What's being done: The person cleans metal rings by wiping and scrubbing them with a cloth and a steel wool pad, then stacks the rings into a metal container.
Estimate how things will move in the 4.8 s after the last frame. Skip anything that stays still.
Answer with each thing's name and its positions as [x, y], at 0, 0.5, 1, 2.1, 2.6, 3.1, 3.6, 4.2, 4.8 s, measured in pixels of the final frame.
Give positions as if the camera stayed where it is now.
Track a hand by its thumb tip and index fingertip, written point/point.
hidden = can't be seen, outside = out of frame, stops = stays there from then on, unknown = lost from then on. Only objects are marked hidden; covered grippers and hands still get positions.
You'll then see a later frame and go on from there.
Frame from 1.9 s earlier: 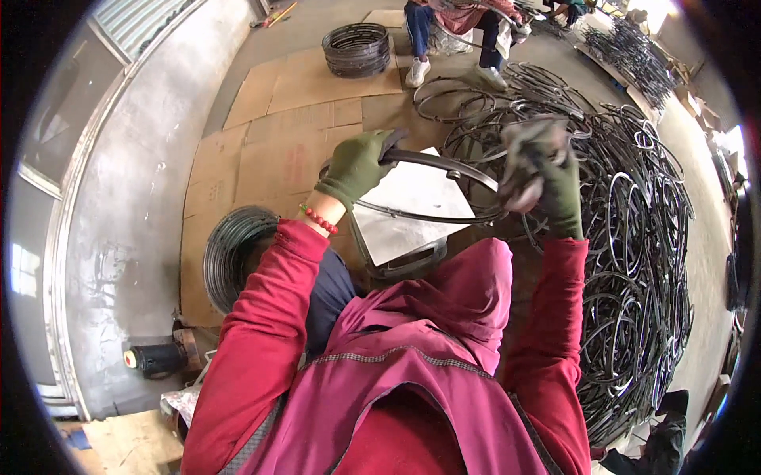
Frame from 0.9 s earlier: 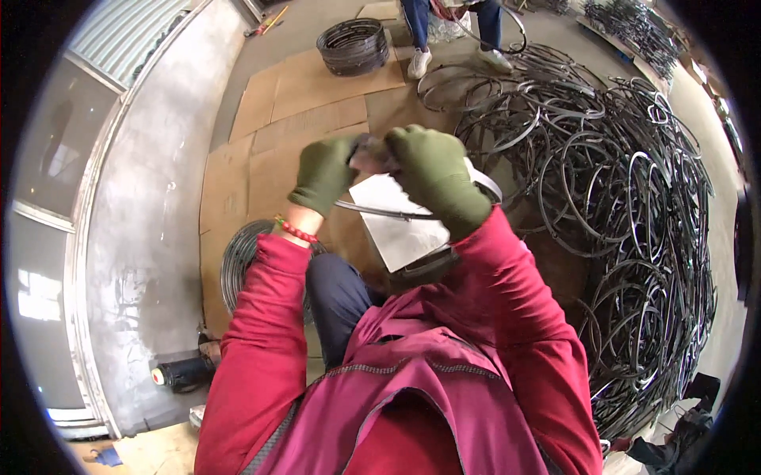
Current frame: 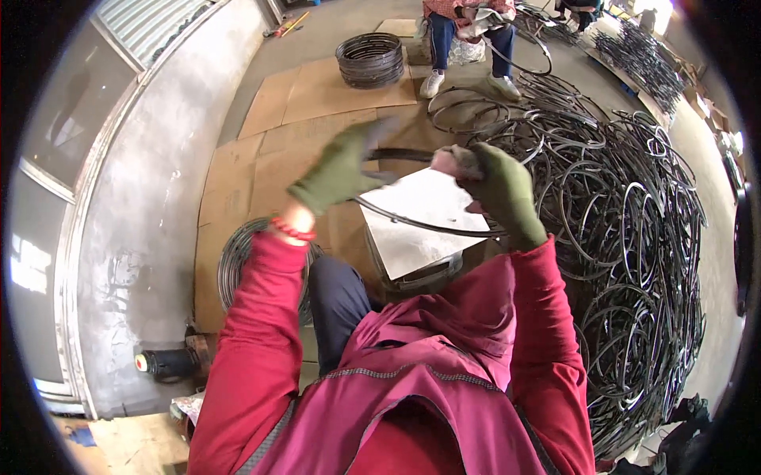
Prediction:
dark metal ring: [426, 192] [415, 196] [398, 181] [400, 188] [417, 199] [406, 199] [398, 196] [397, 198] [406, 211]
pinkish-grey cloth rag: [458, 166] [460, 185] [453, 183] [482, 189] [518, 165] [395, 173] [446, 187] [473, 222] [453, 178]
left hand: [391, 179]/[394, 121] [404, 170]/[412, 140] [368, 149]/[372, 131] [343, 167]/[342, 137] [398, 176]/[403, 141] [361, 169]/[371, 151] [361, 164]/[366, 150] [331, 165]/[345, 147] [372, 172]/[378, 160]
right hand: [462, 179]/[474, 158] [461, 197]/[470, 170] [447, 190]/[457, 176] [469, 195]/[477, 179] [518, 156]/[515, 138] [419, 179]/[424, 167] [443, 194]/[448, 172] [463, 219]/[470, 210] [453, 184]/[452, 156]

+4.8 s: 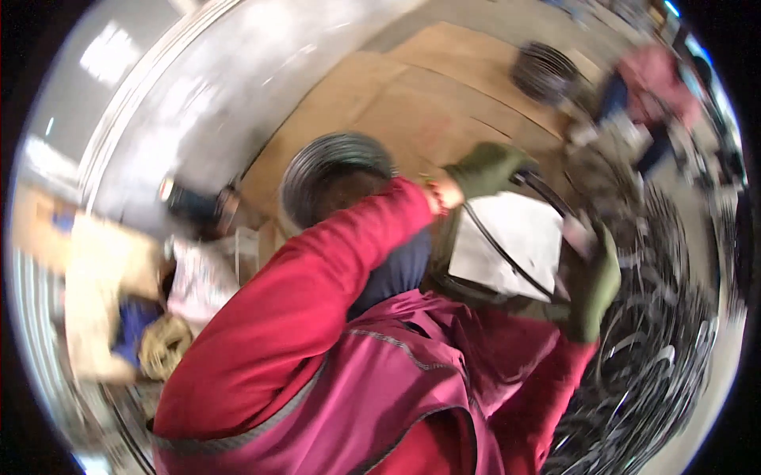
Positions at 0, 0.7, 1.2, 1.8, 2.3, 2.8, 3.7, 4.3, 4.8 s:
dark metal ring: [523, 235] [499, 160] [357, 131] [328, 178] [338, 187] [338, 183] [348, 192] [349, 190] [332, 191]
dark metal ring: hidden hidden hidden hidden hidden hidden [499, 427] [482, 418] [536, 467]
pinkish-grey cloth rag: [578, 240] [597, 288] [482, 215] [539, 309] [530, 320] [551, 347] [510, 453] [487, 450] [574, 449]
left hand: [520, 180]/[531, 175] [460, 194]/[449, 183] [348, 177]/[354, 186] [299, 214]/[305, 216] [305, 221]/[314, 221] [318, 230]/[318, 227] [318, 207]/[328, 182] [341, 185]/[353, 188] [457, 215]/[460, 202]
right hand: [575, 245]/[591, 222] [619, 261]/[605, 272] [488, 206]/[494, 184] [549, 299]/[544, 289] [541, 306]/[539, 299] [567, 347]/[562, 339] [519, 453]/[526, 456] [505, 437]/[502, 440] [599, 422]/[590, 430]

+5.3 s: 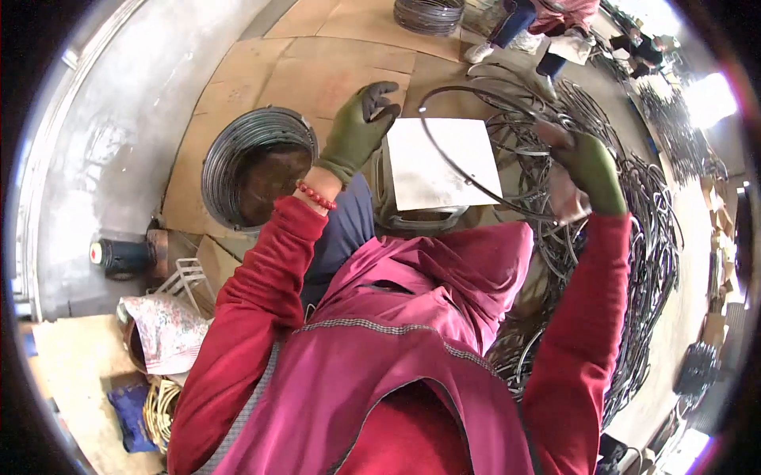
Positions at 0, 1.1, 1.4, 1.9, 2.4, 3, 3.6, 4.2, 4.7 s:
dark metal ring: [499, 153] [486, 134] [500, 147] [501, 159] [484, 153] [495, 162] [484, 156] [489, 164] [478, 150]
pinkish-grey cloth rag: [561, 172] [565, 226] [516, 130] [486, 120] [540, 179] [515, 135] [536, 179] [537, 191] [505, 139]
left hand: [398, 111]/[397, 89] [448, 92]/[446, 80] [465, 111]/[468, 102] [478, 120]/[474, 108] [445, 105]/[452, 98] [459, 111]/[463, 106] [449, 106]/[453, 102] [441, 117]/[456, 111] [441, 109]/[446, 101]
right hand: [558, 149]/[567, 144] [577, 220]/[578, 213] [529, 139]/[548, 116] [511, 135]/[511, 128] [526, 175]/[537, 161] [527, 147]/[531, 139] [530, 182]/[539, 166] [525, 197]/[526, 173] [506, 155]/[515, 136]

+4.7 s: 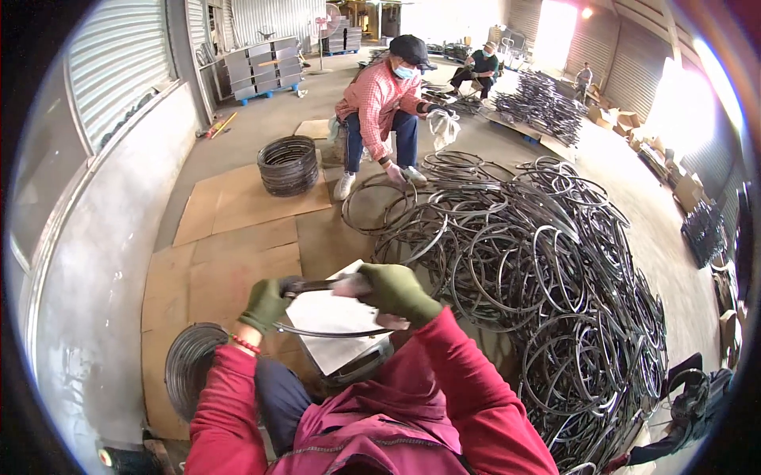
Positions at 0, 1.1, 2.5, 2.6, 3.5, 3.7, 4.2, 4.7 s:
pinkish-grey cloth rag: [353, 287] [403, 289] [347, 289] [388, 292] [394, 282] [369, 275] [374, 289] [309, 281]
left hand: [297, 292]/[299, 282] [312, 278]/[312, 261] [295, 292]/[297, 283] [288, 294]/[290, 285] [275, 292]/[273, 260] [308, 291]/[305, 248] [313, 283]/[311, 260] [305, 283]/[303, 272]
right hand: [360, 300]/[361, 278] [400, 283]/[405, 257] [357, 283]/[354, 279] [384, 269]/[374, 279] [388, 289]/[391, 274] [370, 286]/[377, 264] [380, 288]/[380, 267] [329, 283]/[330, 274]

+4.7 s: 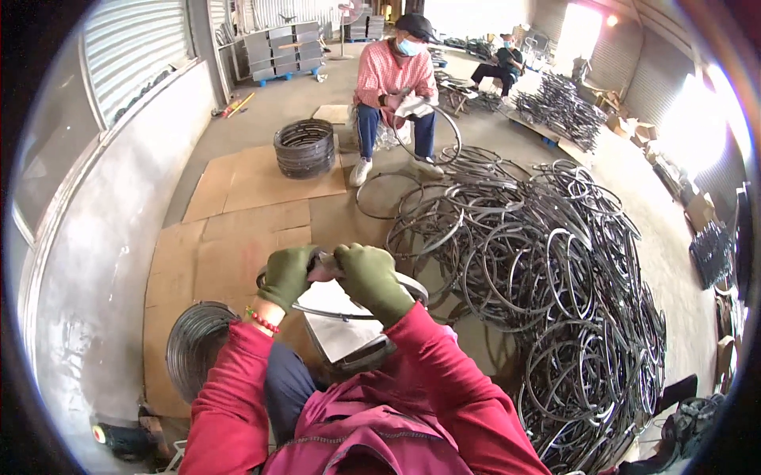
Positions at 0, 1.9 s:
pinkish-grey cloth rag: [325, 266] [385, 268]
left hand: [320, 268]/[320, 257] [344, 271]/[345, 242]
right hand: [346, 270]/[347, 260] [394, 268]/[397, 256]

